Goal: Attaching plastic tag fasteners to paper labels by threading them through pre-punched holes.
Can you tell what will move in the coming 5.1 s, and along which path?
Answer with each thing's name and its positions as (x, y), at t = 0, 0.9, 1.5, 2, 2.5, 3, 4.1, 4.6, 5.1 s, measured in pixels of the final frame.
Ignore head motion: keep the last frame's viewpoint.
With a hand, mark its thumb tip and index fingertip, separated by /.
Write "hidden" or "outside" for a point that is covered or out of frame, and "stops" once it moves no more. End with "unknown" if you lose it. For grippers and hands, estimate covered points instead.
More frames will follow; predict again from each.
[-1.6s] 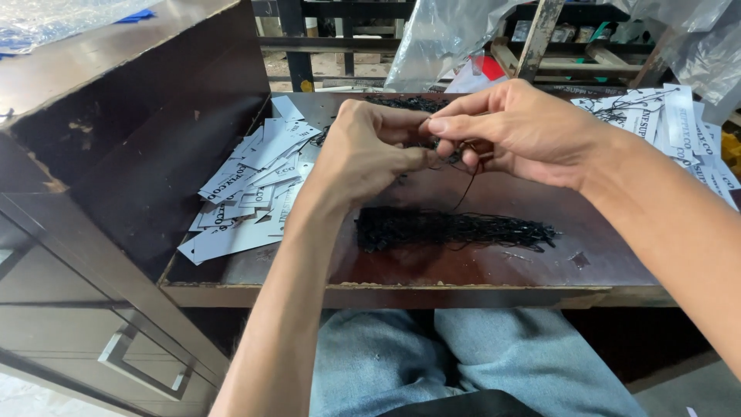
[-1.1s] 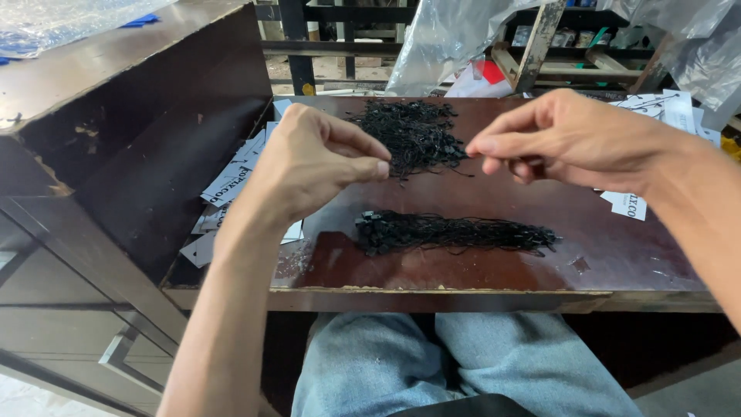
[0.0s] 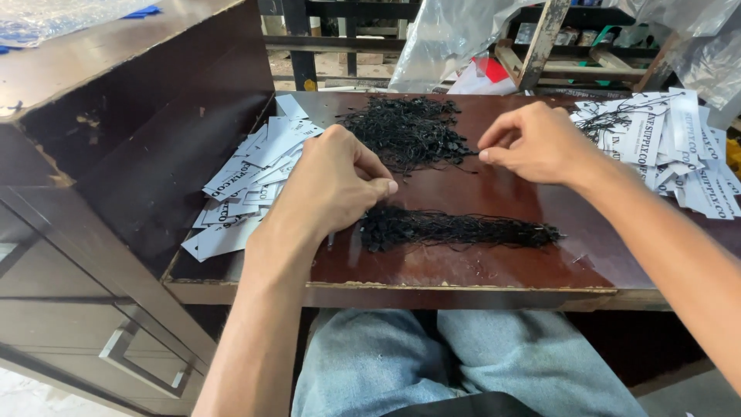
black string tag fastener: (469, 155) (449, 152) (423, 167) (433, 166) (423, 202) (418, 199) hidden hidden hidden
left hand: (379, 192)/(396, 190) (455, 144)/(452, 149) (399, 164)/(412, 149) (388, 174)/(404, 161) (385, 174)/(386, 169) (376, 174)/(376, 163) (385, 175)/(387, 180) (390, 176)/(404, 168) (467, 127)/(464, 167)
right hand: (481, 163)/(479, 153) (451, 158)/(452, 141) (438, 173)/(433, 170) (473, 159)/(473, 155) (499, 166)/(494, 168) (468, 182)/(473, 189) (505, 184)/(497, 181) (462, 158)/(462, 149) (460, 154)/(465, 136)

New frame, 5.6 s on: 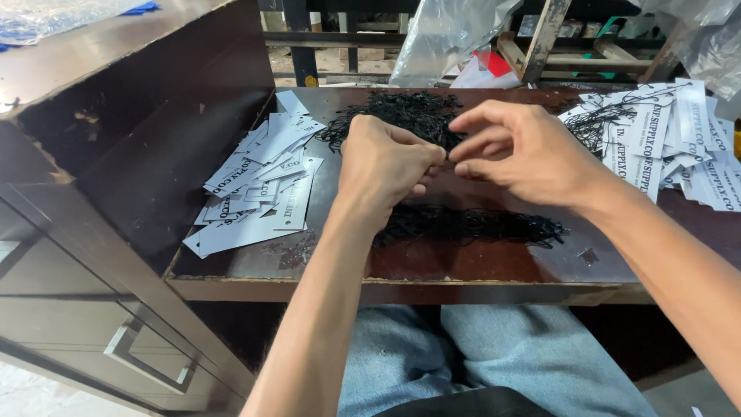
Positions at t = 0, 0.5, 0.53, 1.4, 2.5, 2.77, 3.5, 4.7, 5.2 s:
black string tag fastener: (447, 160) (441, 164) (441, 165) (432, 203) (473, 184) (480, 215) hidden hidden hidden
black string tag fastener: hidden hidden hidden hidden hidden hidden (460, 151) (427, 161) (427, 155)
left hand: (439, 159)/(445, 161) (416, 158)/(423, 164) (411, 157)/(419, 164) (399, 177)/(391, 173) (402, 170)/(393, 164) (410, 213)/(396, 189) (417, 145)/(418, 159) (417, 159)/(431, 161) (396, 164)/(413, 165)
right hand: (457, 177)/(446, 133) (468, 163)/(470, 165) (472, 162)/(474, 164) (511, 191)/(501, 195) (549, 188)/(557, 208) (571, 205)/(573, 220) (465, 151)/(465, 151) (432, 167)/(430, 165) (457, 146)/(455, 147)

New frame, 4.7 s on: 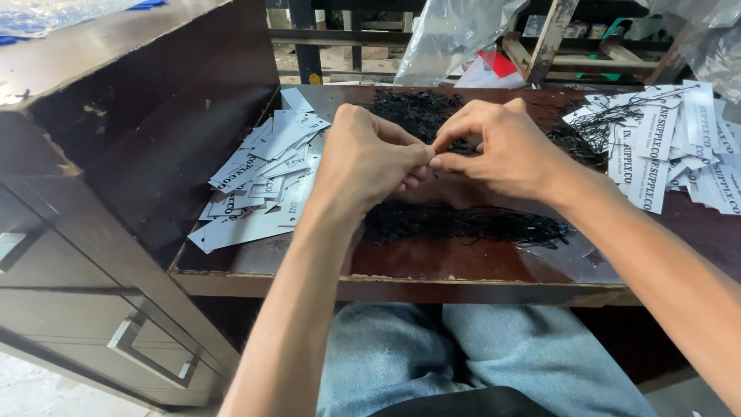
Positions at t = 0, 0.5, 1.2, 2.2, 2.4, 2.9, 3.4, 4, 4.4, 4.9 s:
black string tag fastener: (432, 160) (432, 154) (423, 197) (436, 193) (434, 193) (454, 187) (481, 212) hidden hidden hidden
left hand: (422, 158)/(436, 159) (401, 162)/(418, 164) (378, 175)/(390, 170) (382, 178)/(371, 182) (377, 181)/(367, 187) (390, 181)/(383, 188) (401, 209)/(394, 212) (404, 180)/(398, 189) (407, 169)/(400, 182) (391, 130)/(387, 165)
right hand: (437, 166)/(434, 164) (461, 145)/(459, 147) (468, 166)/(455, 162) (498, 183)/(502, 195) (497, 187)/(491, 189) (526, 178)/(525, 194) (567, 215)/(567, 222) (503, 173)/(495, 166) (479, 135)/(474, 135) (478, 137)/(483, 140)

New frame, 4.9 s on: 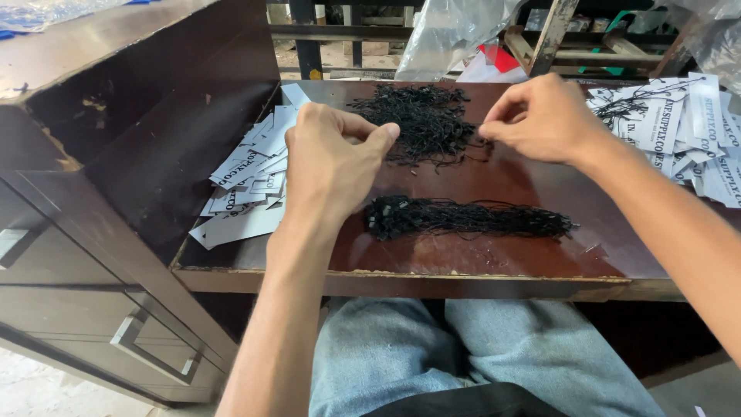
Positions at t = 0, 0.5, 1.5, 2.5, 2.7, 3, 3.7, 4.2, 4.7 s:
black string tag fastener: (475, 137) (460, 142) (422, 140) (419, 132) (419, 135) (424, 141) (466, 195) hidden hidden
left hand: (394, 124)/(391, 160) (466, 115)/(460, 156) (421, 133)/(409, 131) (385, 127)/(398, 134) (372, 136)/(383, 140) (372, 144)/(374, 146) (397, 184)/(397, 186) (403, 184)/(405, 188) (382, 146)/(388, 171)
right hand: (482, 132)/(487, 135) (459, 136)/(471, 116) (433, 148)/(422, 128) (443, 138)/(442, 134) (458, 139)/(455, 134) (483, 141)/(477, 132) (538, 191)/(542, 200) (546, 203)/(536, 197) (490, 137)/(484, 131)

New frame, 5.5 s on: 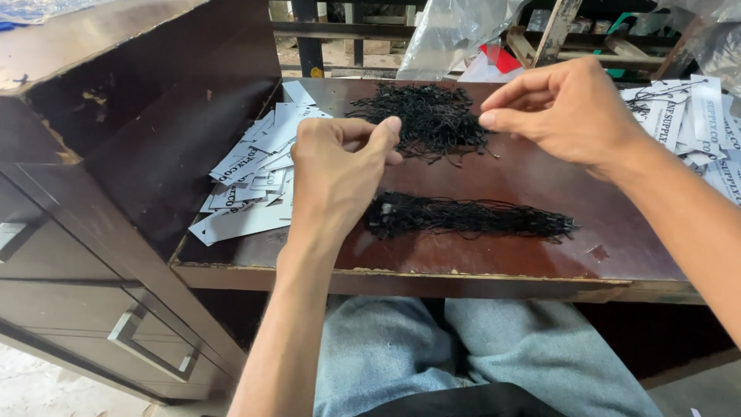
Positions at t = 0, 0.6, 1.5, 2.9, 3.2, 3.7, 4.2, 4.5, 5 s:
black string tag fastener: (472, 127) (438, 150) (436, 158) (443, 153) (453, 153) (462, 146) (475, 187) (479, 195) hidden
left hand: (396, 121)/(405, 154) (436, 142)/(442, 158) (415, 161)/(427, 160) (387, 154)/(394, 150) (392, 149)/(395, 143) (398, 148)/(398, 140) (387, 181)/(408, 162) (395, 188)/(410, 163) (381, 140)/(388, 161)
right hand: (479, 124)/(481, 113) (433, 160)/(430, 136) (453, 157)/(449, 154) (493, 155)/(502, 161) (517, 149)/(526, 153) (527, 152)/(533, 147) (555, 202)/(554, 180) (553, 207)/(551, 193) (563, 194)/(552, 176)

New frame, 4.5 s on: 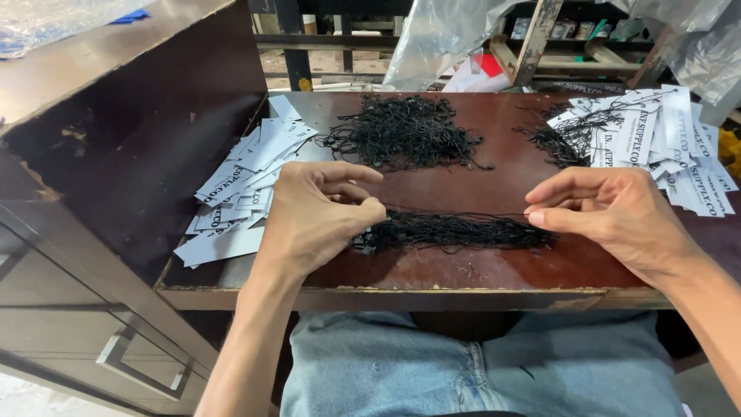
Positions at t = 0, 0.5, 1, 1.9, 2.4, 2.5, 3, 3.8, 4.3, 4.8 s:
black string tag fastener: hidden hidden (362, 160) (418, 166) (421, 153) (423, 151) (429, 149) (407, 151) (420, 129) (427, 148)
tangled pile of black tag fasteners: (404, 132) (404, 132) (404, 132) (404, 132) (404, 132) (403, 123) (420, 127) (407, 126) stops
left hand: (373, 209)/(389, 183) (359, 161)/(367, 181) (351, 161)/(349, 171) (403, 161)/(409, 161) (404, 160)/(407, 169) (402, 160)/(407, 167) (384, 158)/(389, 165) (365, 161)/(371, 167) (358, 157)/(365, 161) (359, 159)/(360, 175)
right hand: (529, 221)/(528, 206) (538, 208)/(527, 190) (536, 203)/(528, 194) (394, 175)/(397, 165) (430, 135)/(432, 135) (436, 131)/(439, 130) (474, 103)/(470, 98) (447, 122)/(449, 118) (468, 101)/(472, 96) (495, 147)/(492, 136)

